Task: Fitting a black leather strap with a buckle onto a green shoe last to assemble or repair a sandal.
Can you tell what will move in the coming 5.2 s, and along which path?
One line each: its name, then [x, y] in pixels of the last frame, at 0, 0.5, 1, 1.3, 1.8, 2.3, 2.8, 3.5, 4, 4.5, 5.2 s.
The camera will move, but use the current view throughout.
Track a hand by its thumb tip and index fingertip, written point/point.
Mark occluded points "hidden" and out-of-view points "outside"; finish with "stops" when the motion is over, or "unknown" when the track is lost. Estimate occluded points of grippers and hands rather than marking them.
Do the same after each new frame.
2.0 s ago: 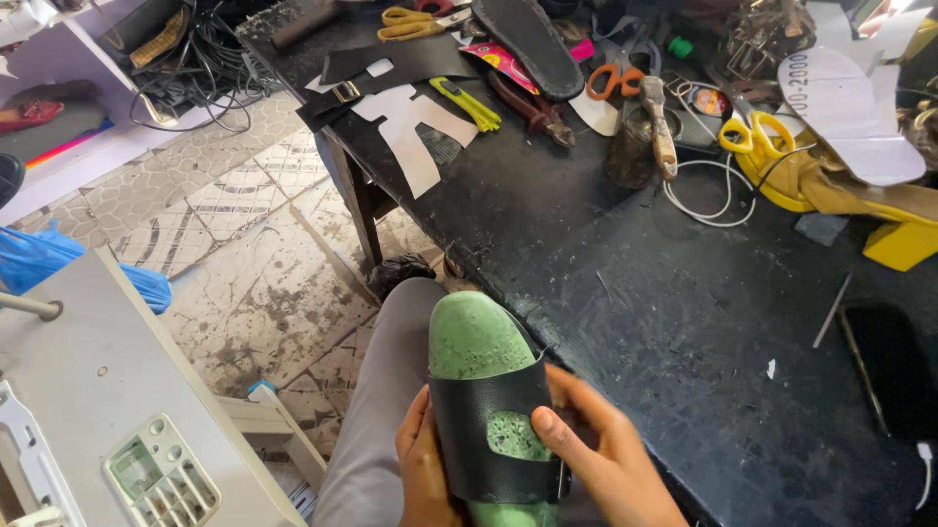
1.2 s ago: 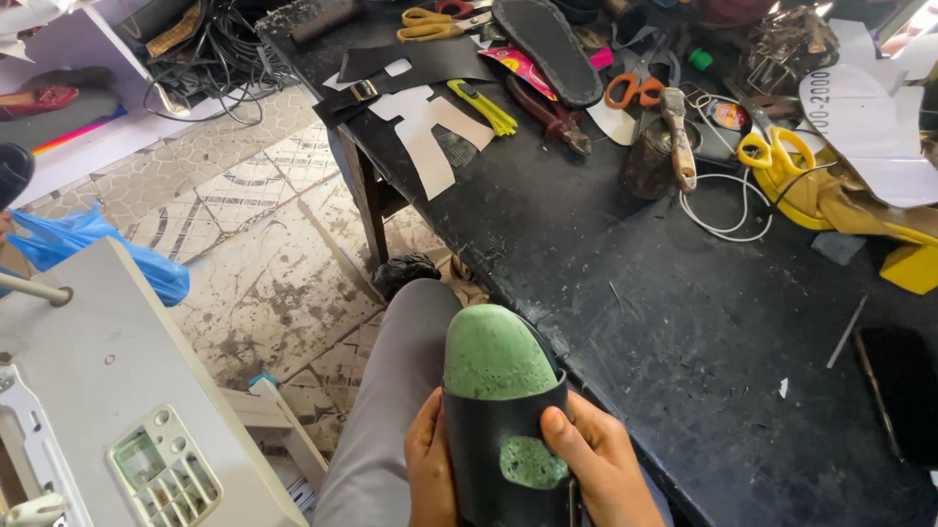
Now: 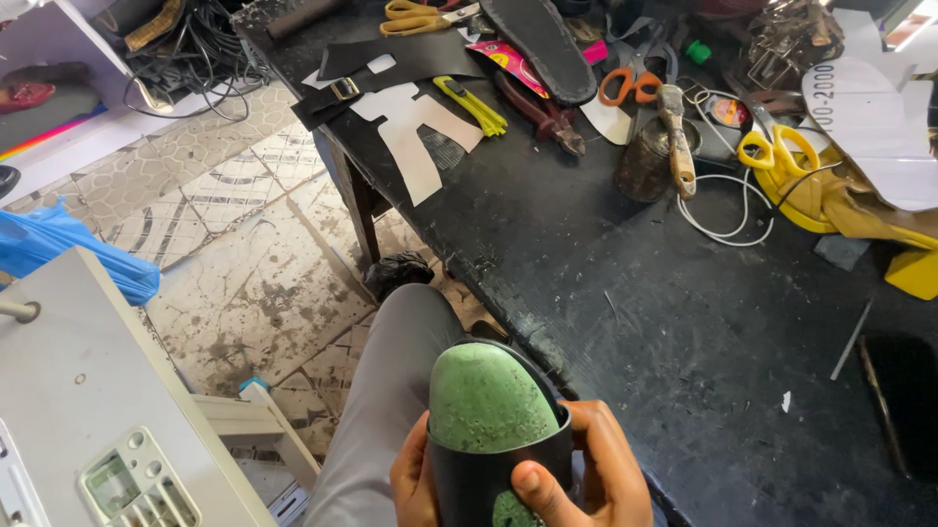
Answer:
green shoe last: [498, 449] [503, 448] [511, 437] [530, 432] [552, 439] [570, 443] [580, 443] [584, 444] [579, 437] [581, 443] [592, 442]
black leather sandal strap with buckle: [498, 486] [502, 485] [509, 475] [528, 474] [530, 481] [539, 483] [542, 478] [545, 478] [545, 475] [548, 479] [556, 474]
left hand: [441, 425]/[477, 408] [441, 424]/[463, 403] [439, 414]/[463, 423] [447, 404]/[460, 437] [450, 421]/[449, 463] [462, 420]/[458, 463] [465, 419]/[452, 465] [470, 417]/[451, 465] [478, 411]/[460, 456] [490, 420]/[475, 454] [490, 428]/[504, 429]
right hand: [521, 462]/[538, 422] [532, 471]/[566, 401] [564, 429]/[561, 397] [586, 414]/[563, 383] [598, 441]/[581, 392] [609, 450]/[604, 387] [622, 448]/[610, 390] [623, 445]/[612, 392] [619, 447]/[609, 389] [622, 450]/[604, 393] [642, 453]/[604, 390]

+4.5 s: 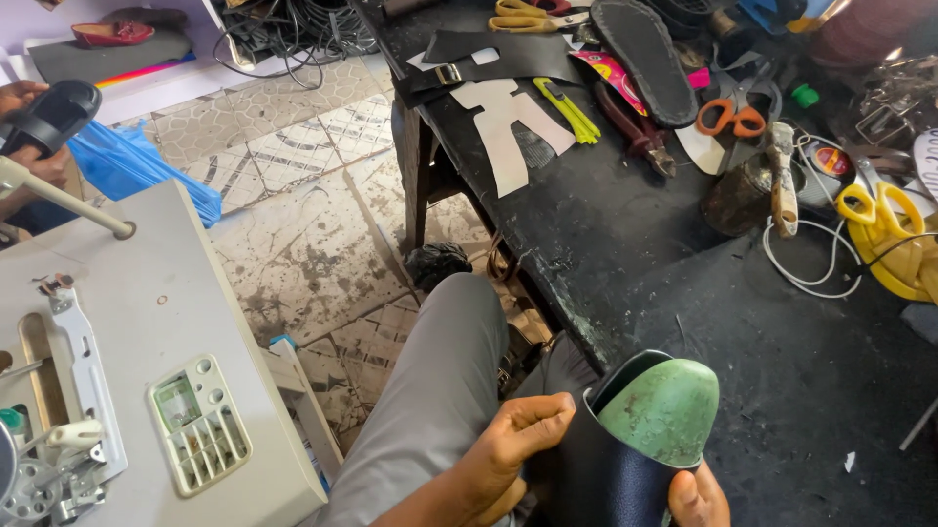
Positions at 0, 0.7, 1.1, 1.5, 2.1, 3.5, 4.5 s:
green shoe last: [633, 455] [644, 457] [633, 451] [633, 446] [621, 442] [588, 484] [581, 489]
black leather sandal strap with buckle: [607, 482] [616, 478] [611, 476] [609, 473] [608, 456] [585, 450] [581, 452]
left hand: [569, 412]/[550, 441] [571, 419]/[581, 423] [575, 412]/[584, 398] [570, 411]/[587, 397] [559, 411]/[579, 394] [518, 447]/[519, 460] [529, 465]/[546, 464]
right hand: [683, 469]/[659, 413] [702, 476]/[659, 410] [691, 459]/[658, 415] [688, 452]/[659, 414] [680, 431]/[647, 412] [654, 430]/[619, 421] [642, 436]/[606, 423]

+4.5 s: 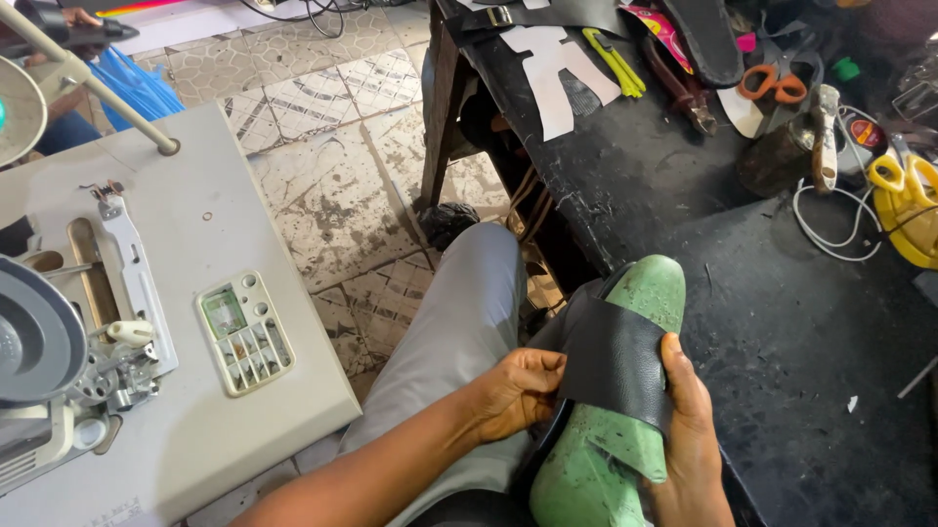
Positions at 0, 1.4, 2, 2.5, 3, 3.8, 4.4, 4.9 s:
green shoe last: [616, 392] [620, 383] [625, 383] [620, 376] [614, 370] [609, 363] [601, 367] [606, 374]
black leather sandal strap with buckle: [616, 363] [617, 377] [618, 386] [611, 381] [606, 377] stops
left hand: [565, 375]/[580, 376] [586, 383]/[613, 327] [582, 319]/[608, 316] [581, 320]/[619, 314] [591, 321]/[613, 314] [612, 358]/[595, 328] [584, 349]/[590, 366] [560, 313]/[626, 350]
right hand: [677, 346]/[641, 338] [667, 341]/[641, 337] [673, 353]/[646, 335] [666, 354]/[641, 335] [660, 348]/[636, 324] [653, 352]/[635, 338] [641, 342]/[623, 331] [651, 339]/[633, 328]

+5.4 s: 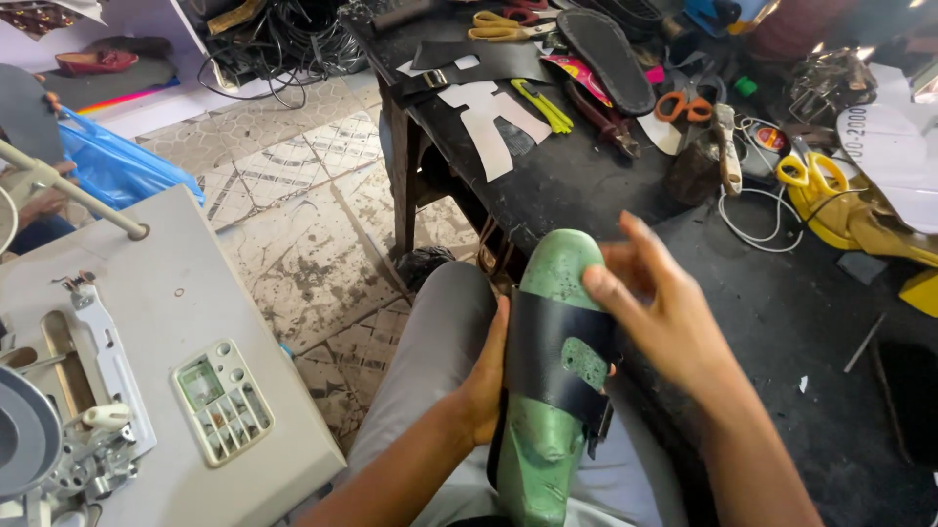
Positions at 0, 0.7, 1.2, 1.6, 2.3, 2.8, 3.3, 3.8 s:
green shoe last: [551, 375] [571, 394] [562, 378] [561, 385] [556, 380] stops
black leather sandal strap with buckle: [557, 360] [571, 396] [562, 380] [561, 388] [556, 383] stops
left hand: [494, 294]/[592, 322] [514, 336]/[585, 348] [501, 326]/[579, 339] [517, 322]/[582, 345] [501, 312]/[582, 345] [511, 310]/[604, 345] unknown
right hand: [592, 271]/[606, 228] [585, 258]/[553, 258] [613, 273]/[568, 266] [611, 285]/[574, 283] [621, 319]/[579, 317] [626, 338]/[597, 328] [625, 338]/[604, 326] [622, 341]/[597, 321]

